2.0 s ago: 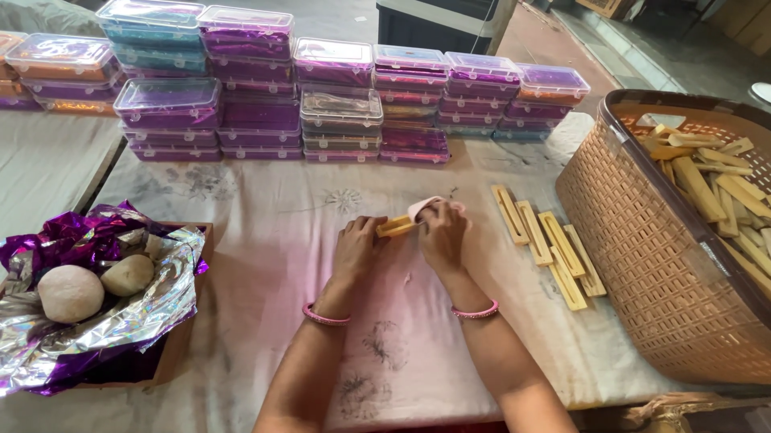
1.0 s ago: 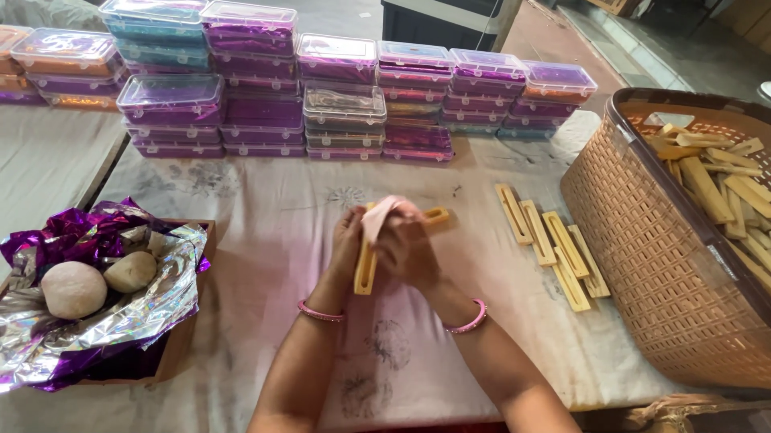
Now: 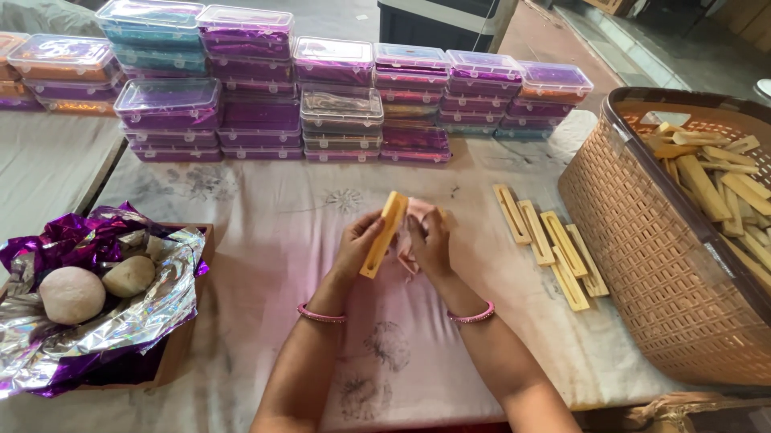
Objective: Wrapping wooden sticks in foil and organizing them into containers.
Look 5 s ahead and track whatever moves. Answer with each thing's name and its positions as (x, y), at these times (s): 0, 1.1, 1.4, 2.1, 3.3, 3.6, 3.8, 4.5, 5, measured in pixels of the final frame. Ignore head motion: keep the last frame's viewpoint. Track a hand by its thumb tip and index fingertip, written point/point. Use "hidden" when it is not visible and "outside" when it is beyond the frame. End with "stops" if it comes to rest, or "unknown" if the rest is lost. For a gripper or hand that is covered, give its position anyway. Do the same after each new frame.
pink cloth: (414, 229) (399, 218) (412, 230) (405, 225) (400, 201) (409, 216) (378, 248) (409, 222) (399, 224)
slotted wooden stick: (383, 235) (382, 239) (386, 235) (386, 242) (380, 238) (381, 231) (367, 221) (366, 218) (377, 231)
slotted wooden stick: (422, 221) (422, 221) (422, 221) (422, 221) (422, 221) (422, 221) (422, 221) (414, 222) (397, 211)
left hand: (382, 221)/(391, 211) (374, 221)/(392, 219) (392, 228)/(396, 209) (379, 220)/(402, 225) (379, 217)/(390, 206) (382, 221)/(391, 211) (358, 212)/(365, 202) (375, 227)/(360, 202) (367, 218)/(388, 217)
right hand: (414, 217)/(422, 203) (379, 240)/(378, 234) (419, 209)/(422, 203) (404, 219)/(417, 191) (392, 231)/(389, 218) (423, 220)/(419, 207) (376, 264)/(370, 251) (396, 231)/(401, 221) (381, 241)/(381, 226)

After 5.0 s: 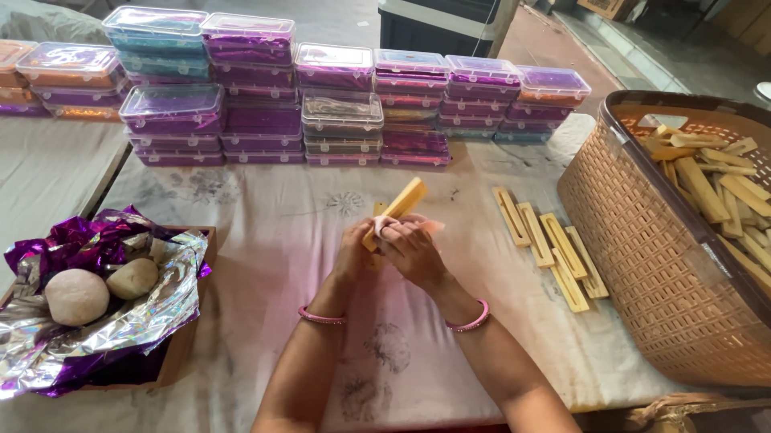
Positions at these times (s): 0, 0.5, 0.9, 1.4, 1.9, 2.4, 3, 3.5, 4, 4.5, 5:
pink cloth: (398, 225) (385, 235) (421, 205) (388, 220) (371, 236) (384, 223) (387, 214) (405, 229) (380, 221) (403, 241) (385, 244)
slotted wooden stick: (377, 231) (377, 231) (377, 231) (377, 231) (377, 231) (377, 231) (377, 231) (377, 231) (377, 231) (383, 216) (354, 211)
slotted wooden stick: (395, 212) (394, 211) (397, 225) (390, 213) (386, 214) (381, 215) (383, 215) (390, 232) (352, 210) (356, 216) (344, 215)
left hand: (366, 219)/(387, 219) (369, 216)/(389, 218) (385, 227)/(393, 228) (369, 219)/(382, 212) (350, 207)/(380, 210) (372, 221)/(381, 211) (370, 218)/(383, 210) (391, 231)/(396, 217) (346, 209)/(355, 202) (361, 219)/(359, 207) (341, 212)/(350, 201)
right hand: (379, 242)/(380, 228) (382, 249)/(383, 245) (414, 221)/(412, 211) (386, 241)/(380, 232) (368, 258)/(364, 247) (392, 234)/(385, 227) (393, 229)/(392, 208) (410, 218)/(420, 193) (367, 247)/(365, 220) (396, 228)/(402, 222) (370, 245)/(388, 238)

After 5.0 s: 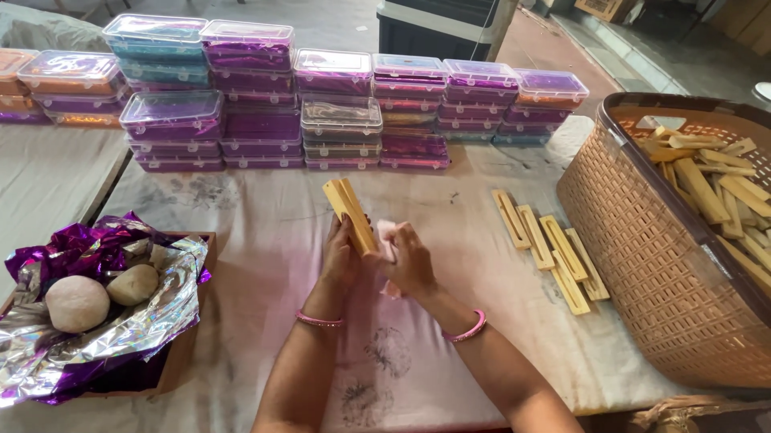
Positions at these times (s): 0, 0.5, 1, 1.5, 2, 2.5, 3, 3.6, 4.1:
pink cloth: (387, 247) (428, 235) (378, 219) (396, 212) (424, 203) (394, 220) (381, 225) (418, 216) (405, 215)
slotted wooden stick: (355, 214) (396, 225) (396, 227) (391, 232) (390, 229) (392, 231) (398, 226) (391, 230) (388, 228)
slotted wooden stick: (346, 218) (395, 235) (396, 235) (391, 239) (391, 237) (392, 238) (399, 233) (392, 237) (388, 236)
left hand: (342, 215)/(351, 204) (384, 240)/(365, 209) (383, 247)/(370, 218) (377, 250)/(362, 206) (380, 251)/(359, 203) (380, 249)/(351, 199) (372, 245)/(347, 197) (378, 249)/(354, 198) (380, 246)/(377, 211)
right hand: (372, 248)/(389, 240) (424, 226)/(430, 217) (379, 244)/(376, 228) (389, 235)/(388, 220) (404, 226)/(414, 209) (386, 236)/(388, 230) (374, 246)/(365, 228) (400, 240)/(402, 213) (399, 230)/(395, 219)

